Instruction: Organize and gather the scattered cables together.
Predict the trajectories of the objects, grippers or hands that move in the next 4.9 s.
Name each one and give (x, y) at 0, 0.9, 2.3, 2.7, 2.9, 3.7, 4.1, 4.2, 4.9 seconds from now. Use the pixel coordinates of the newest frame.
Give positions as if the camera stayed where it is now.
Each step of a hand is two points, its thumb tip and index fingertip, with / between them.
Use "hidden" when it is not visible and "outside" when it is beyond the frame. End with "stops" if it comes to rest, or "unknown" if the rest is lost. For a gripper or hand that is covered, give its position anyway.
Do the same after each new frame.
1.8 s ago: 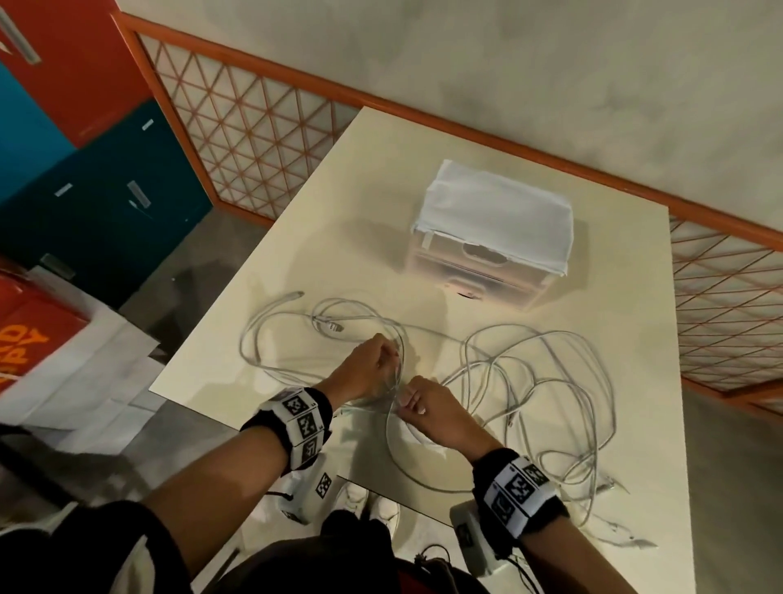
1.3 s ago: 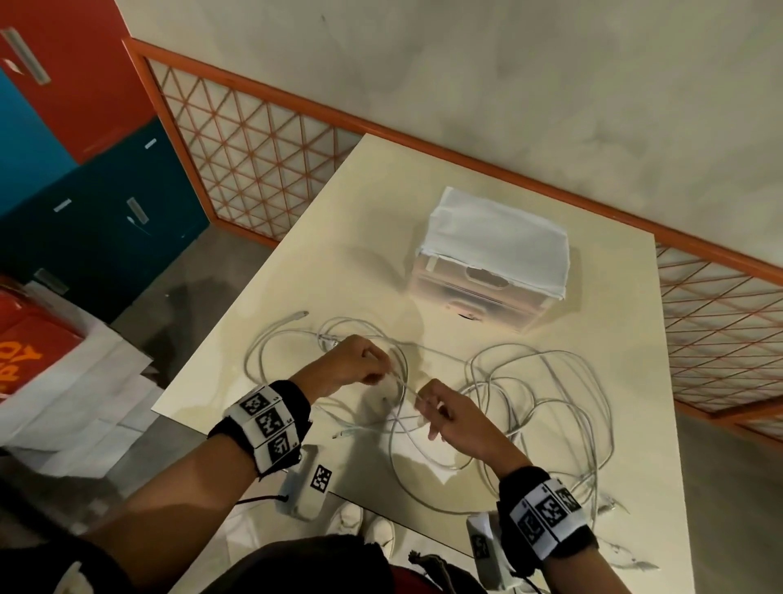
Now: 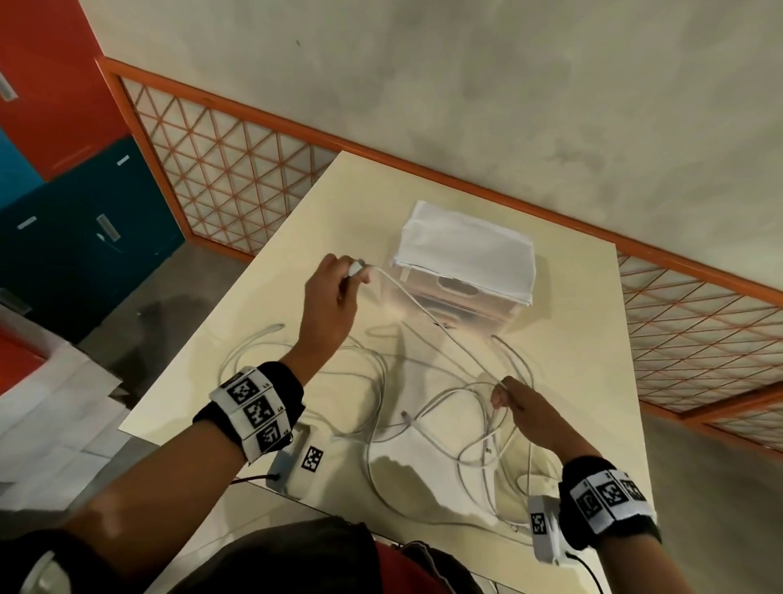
bunch of white cables: (428, 392) (448, 404) (432, 396) (420, 406) (418, 405) (414, 385) (418, 405) (423, 407) (436, 393)
left hand: (359, 267)/(364, 281) (411, 261)/(412, 274) (412, 340)/(398, 342) (440, 379)/(444, 357) (450, 364)/(442, 358) (448, 265)/(432, 295) (441, 403)/(424, 383) (437, 378)/(419, 386) (401, 326)/(389, 293)
right hand: (517, 401)/(496, 406) (508, 389)/(499, 405) (484, 457)/(483, 445) (449, 362)/(455, 356) (443, 350)/(447, 351) (412, 389)/(428, 411) (455, 368)/(450, 384) (449, 355)/(454, 374) (501, 356)/(494, 374)

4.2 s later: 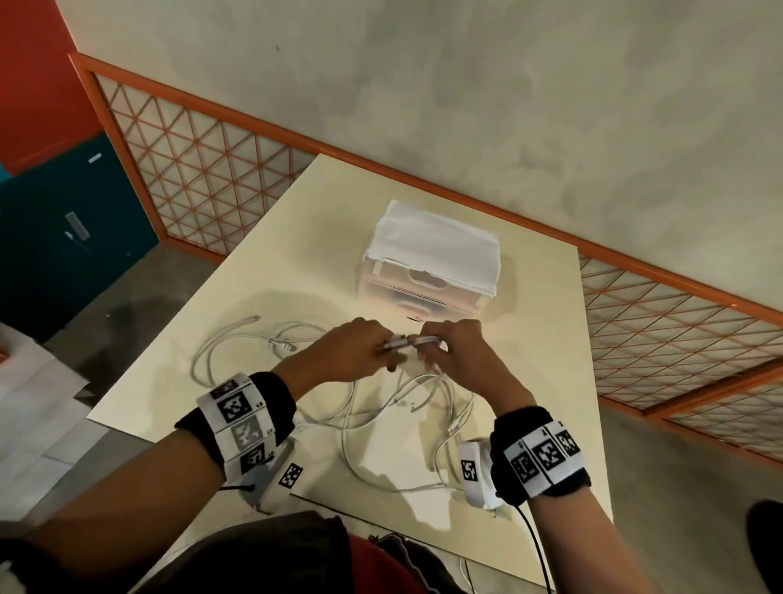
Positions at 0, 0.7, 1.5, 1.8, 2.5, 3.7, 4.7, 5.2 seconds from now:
bunch of white cables: (391, 386) (404, 375) (404, 356) (405, 343) (419, 370) (400, 390) (395, 386) (411, 414)
left hand: (405, 359)/(388, 367) (372, 311)/(361, 281) (328, 234)/(318, 261) (313, 242)/(298, 269) (382, 285)/(363, 300) (440, 380)/(432, 348) (353, 216)/(360, 249) (472, 399)/(445, 375)
right hand: (416, 337)/(421, 356) (465, 340)/(459, 357) (487, 344)/(481, 363) (492, 325)/(504, 337) (484, 431)/(517, 418) (430, 349)/(445, 336) (458, 410)/(456, 427) (479, 343)/(458, 333)

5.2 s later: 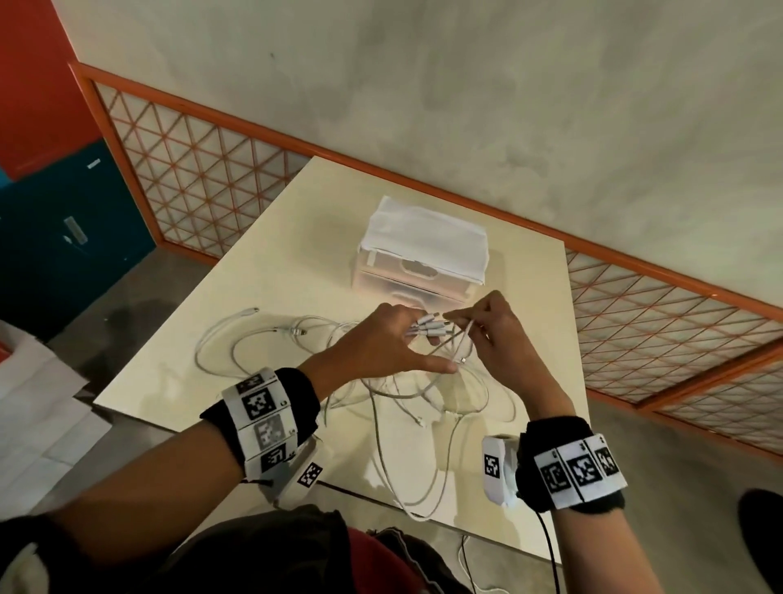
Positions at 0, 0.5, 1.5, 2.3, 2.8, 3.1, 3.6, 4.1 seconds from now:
bunch of white cables: (404, 386) (407, 369) (396, 377) (396, 373) (384, 361) (398, 371) (398, 345) (400, 338)
left hand: (459, 366)/(435, 348) (405, 240)/(412, 237) (415, 304)/(411, 264) (406, 271)/(394, 293) (386, 250)/(361, 275) (397, 343)/(380, 324) (357, 240)/(350, 254) (323, 231)/(319, 250)
right hand: (466, 321)/(447, 313) (444, 367)/(444, 380) (449, 315)/(437, 306) (407, 361)/(421, 292) (380, 350)/(404, 372) (407, 329)/(430, 339) (436, 297)/(463, 318) (453, 271)/(448, 288)

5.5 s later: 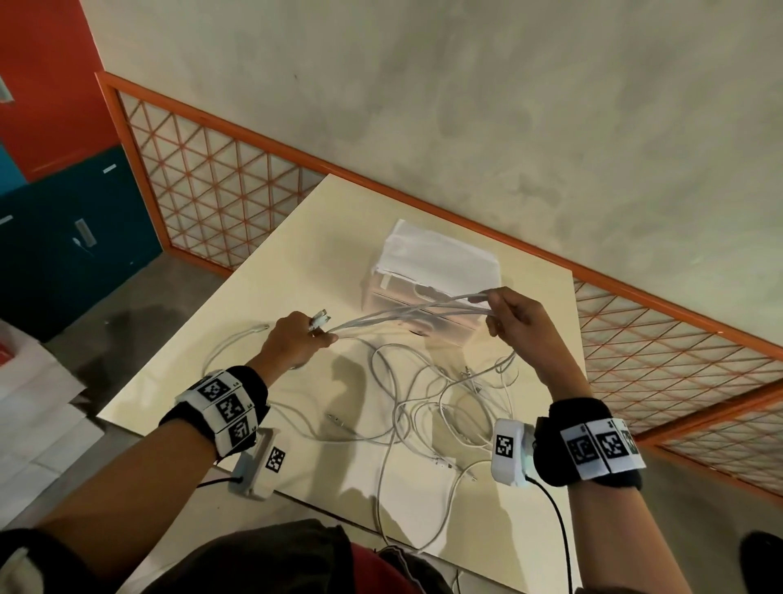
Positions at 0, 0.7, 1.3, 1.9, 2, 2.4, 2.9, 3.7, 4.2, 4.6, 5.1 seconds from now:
bunch of white cables: (416, 361) (408, 368) (404, 369) (421, 295) (419, 297) (413, 296) (420, 317) (429, 354) (419, 358) (414, 360) (412, 360)
left hand: (336, 337)/(314, 345) (344, 350)/(325, 338) (420, 325)/(422, 333) (334, 214)/(334, 229) (328, 220)/(325, 239) (294, 247)/(290, 264) (332, 279)/(320, 291) (386, 294)/(367, 299) (393, 302)/(371, 310) (422, 321)/(414, 315) (449, 333)/(434, 302)
right hand: (491, 292)/(471, 304) (475, 312)/(465, 317) (439, 299)/(426, 302) (472, 361)/(482, 377) (482, 359)/(488, 376) (515, 331)/(524, 343) (516, 306)/(503, 325) (426, 455)/(425, 445) (427, 403)/(430, 395) (431, 335)/(422, 329) (424, 304)/(438, 305)

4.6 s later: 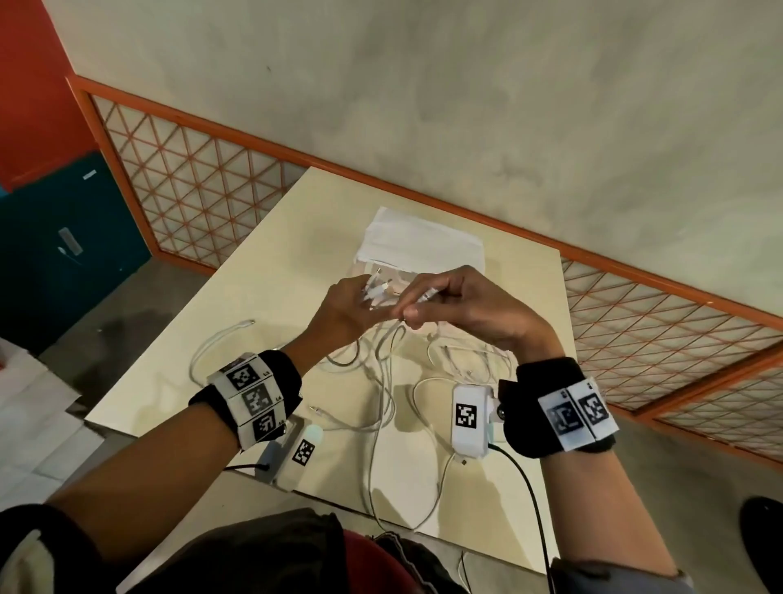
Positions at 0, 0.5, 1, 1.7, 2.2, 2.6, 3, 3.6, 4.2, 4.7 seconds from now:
bunch of white cables: (391, 343) (390, 343) (391, 333) (401, 342) (414, 267) (396, 303) (385, 323) (410, 277) (385, 280) (378, 319)
left hand: (400, 304)/(392, 299) (424, 313)/(411, 284) (400, 250)/(408, 276) (402, 342)/(396, 300) (356, 227)/(358, 239) (308, 295)/(291, 302) (357, 277)/(350, 265) (368, 216)/(356, 245) (303, 241)/(292, 272) (313, 255)/(295, 287)
right hand: (404, 315)/(395, 310) (399, 286)/(413, 286) (371, 330)/(382, 293) (417, 342)/(421, 355) (416, 334)/(441, 353) (472, 274)/(468, 318) (429, 289)/(446, 313) (428, 328)/(453, 339) (468, 307)/(494, 323) (456, 396)/(462, 388)

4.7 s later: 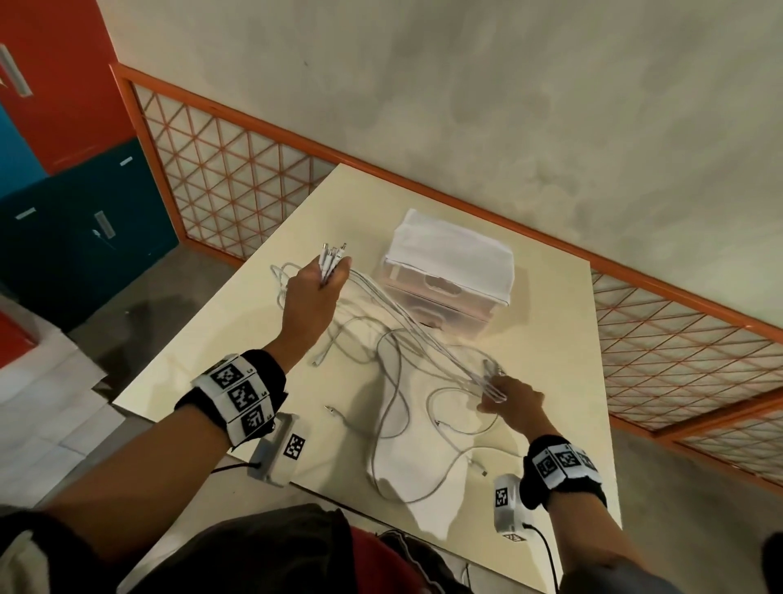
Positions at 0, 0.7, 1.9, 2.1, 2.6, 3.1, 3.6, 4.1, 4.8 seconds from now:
bunch of white cables: (404, 325) (363, 333) (380, 325) (381, 324) (370, 307) (371, 305) (389, 292) (420, 254) (417, 344)
left hand: (344, 257)/(325, 288) (345, 270)/(333, 291) (378, 268)/(375, 303) (392, 291)/(391, 312) (381, 224)/(376, 255) (359, 189)/(346, 224) (380, 299)/(366, 303) (358, 211)/(356, 224) (391, 290)/(363, 288)
right hand: (478, 407)/(484, 400) (370, 353)/(387, 354) (390, 279)/(395, 277) (395, 273)/(401, 272) (338, 319)/(338, 312) (372, 327)/(386, 343) (386, 299)/(398, 311) (435, 324)/(456, 343) (463, 302)/(472, 332)

